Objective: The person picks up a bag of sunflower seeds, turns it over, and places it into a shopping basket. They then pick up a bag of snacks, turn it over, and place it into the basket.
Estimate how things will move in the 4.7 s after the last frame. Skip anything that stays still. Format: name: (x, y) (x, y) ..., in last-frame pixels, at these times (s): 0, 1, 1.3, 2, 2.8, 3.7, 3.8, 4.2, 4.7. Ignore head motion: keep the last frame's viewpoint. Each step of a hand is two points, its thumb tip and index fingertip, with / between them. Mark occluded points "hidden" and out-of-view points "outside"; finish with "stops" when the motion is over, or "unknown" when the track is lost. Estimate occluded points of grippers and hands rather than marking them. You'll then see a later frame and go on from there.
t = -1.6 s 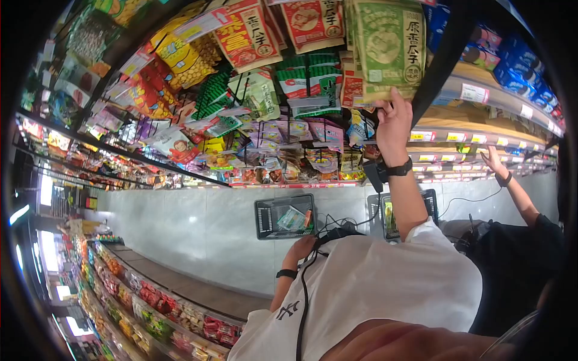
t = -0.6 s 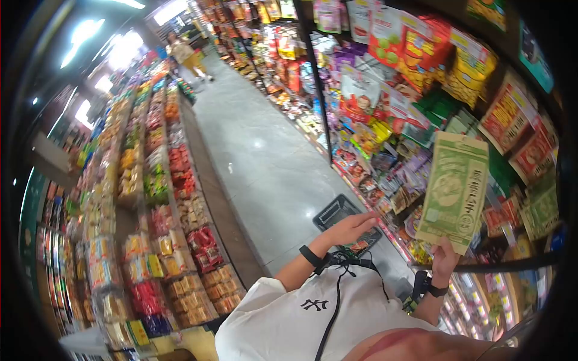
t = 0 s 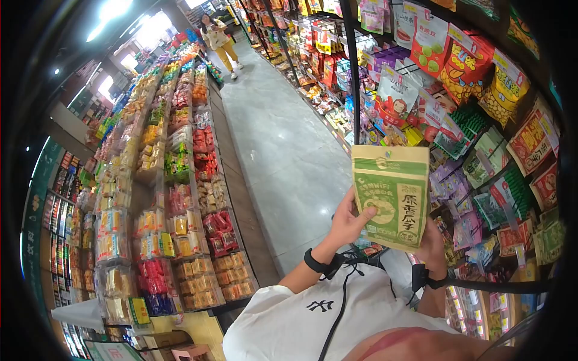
green sunflower seed bag: (390, 196) (405, 216) (405, 216) (418, 235) (407, 241) (404, 243) stops
left hand: (375, 208)/(371, 185) (389, 225)/(388, 203) (394, 238)/(403, 215) (389, 212)/(397, 222) (386, 242)/(390, 240) stops
right hand: (413, 247)/(415, 215) (408, 242)/(413, 232) (393, 253)/(407, 230) (416, 248)/(452, 233) (404, 257)/(439, 236) (403, 259)/(437, 238) stops

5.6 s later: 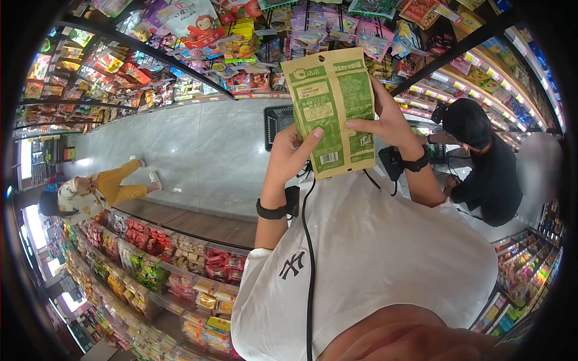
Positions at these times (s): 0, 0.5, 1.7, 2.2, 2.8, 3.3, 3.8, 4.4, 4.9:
green sunflower seed bag: (331, 113) (332, 113) (341, 112) (323, 115) (316, 128) (313, 136) stops
left hand: (321, 132)/(322, 127) (327, 140)/(324, 129) (285, 130)/(284, 123) (311, 199)/(312, 201) (324, 212)/(327, 214) (294, 180)/(297, 181) (486, 99)/(474, 57) unknown
right hand: (349, 123)/(356, 73) (349, 124)/(356, 74) (352, 94)/(358, 95) (332, 114)/(334, 116) (329, 130)/(329, 132) (363, 120)/(362, 123) (441, 117)/(438, 114) (479, 147)/(477, 144) (468, 124)/(465, 121)

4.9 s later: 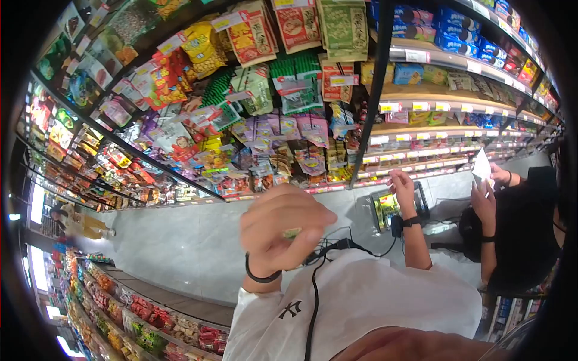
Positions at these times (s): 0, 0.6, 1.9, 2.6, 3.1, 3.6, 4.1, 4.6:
red and tan snack bag: (250, 34) (250, 34) (250, 34) (250, 34) (247, 45) (244, 46) (248, 53) (212, 111)
left hand: (321, 224)/(322, 217) (244, 215)/(246, 212) (262, 138)/(264, 137) (248, 142)/(251, 142) (233, 152)/(236, 152) (231, 151)/(235, 150) (233, 151)/(237, 151) (216, 148)/(220, 141)
right hand: (393, 174)/(390, 172) (341, 155)/(337, 154) (279, 56)/(279, 52) (259, 58)/(273, 47) (250, 51)/(262, 47) (255, 51)/(258, 49) (267, 57)/(269, 56) (237, 107)/(237, 107)

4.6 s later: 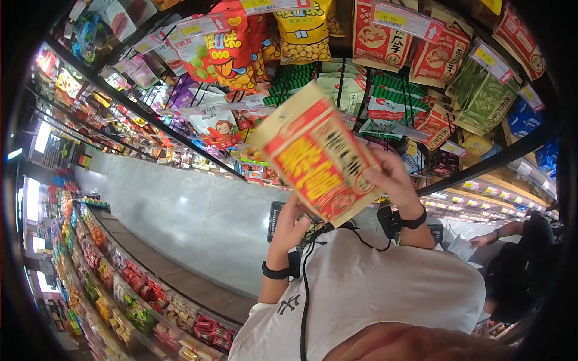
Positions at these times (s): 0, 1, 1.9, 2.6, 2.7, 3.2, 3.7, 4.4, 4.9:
red and tan snack bag: (321, 155) (287, 190) (256, 215) (262, 239) (278, 242) (381, 273) (386, 288) (314, 306) (246, 307)
left hand: (309, 210)/(311, 191) (287, 214)/(289, 212) (261, 227)/(270, 223) (280, 267)/(265, 237) (293, 271)/(283, 240) (355, 293)/(344, 260) (364, 312)/(360, 280) (301, 325)/(294, 294) (248, 322)/(240, 296)
right hand: (365, 170)/(357, 160) (321, 191)/(316, 182) (290, 207)/(286, 199) (283, 260)/(283, 203) (295, 265)/(297, 204) (400, 271)/(381, 255) (405, 278)/(387, 276) (351, 292)/(334, 287) (284, 301)/(273, 293)

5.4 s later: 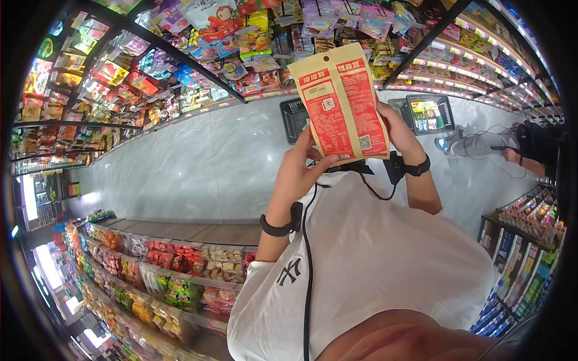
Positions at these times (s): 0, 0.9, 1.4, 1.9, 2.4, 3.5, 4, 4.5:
red and tan snack bag: (340, 106) (333, 114) (334, 116) (336, 121) (337, 126) (342, 127) (337, 124) (335, 123)
left hand: (337, 158)/(318, 119) (332, 167)/(313, 130) (333, 169)/(313, 132) (335, 174)/(315, 138) (335, 178)/(315, 143) (339, 176)/(322, 144) (337, 174)/(317, 140) (334, 172)/(315, 138)
right hand: (377, 99)/(355, 106) (368, 105)/(347, 112) (370, 108)/(350, 115) (370, 113)/(350, 118) unknown

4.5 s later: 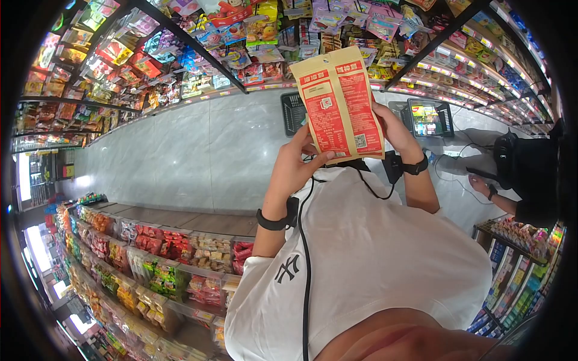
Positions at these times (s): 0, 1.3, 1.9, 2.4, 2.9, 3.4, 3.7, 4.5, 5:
red and tan snack bag: (339, 106) (337, 106) (337, 105) (337, 103) (337, 103) (333, 99) (340, 112) (347, 69) (334, 101)
left hand: (334, 155)/(317, 120) (333, 153)/(317, 121) (334, 152)/(319, 119) (334, 150)/(319, 119) (333, 150)/(318, 116) (329, 146)/(315, 116) (315, 139)/(312, 121) (336, 124)/(334, 125) (328, 130)/(330, 133)
right hand: (373, 100)/(352, 108) (371, 99)/(351, 106) (368, 99)/(349, 105) (368, 98)/(348, 105) (368, 97)/(348, 105) (368, 94)/(350, 96) (366, 99)/(359, 94) (355, 71)/(356, 74) (339, 104)/(341, 106)

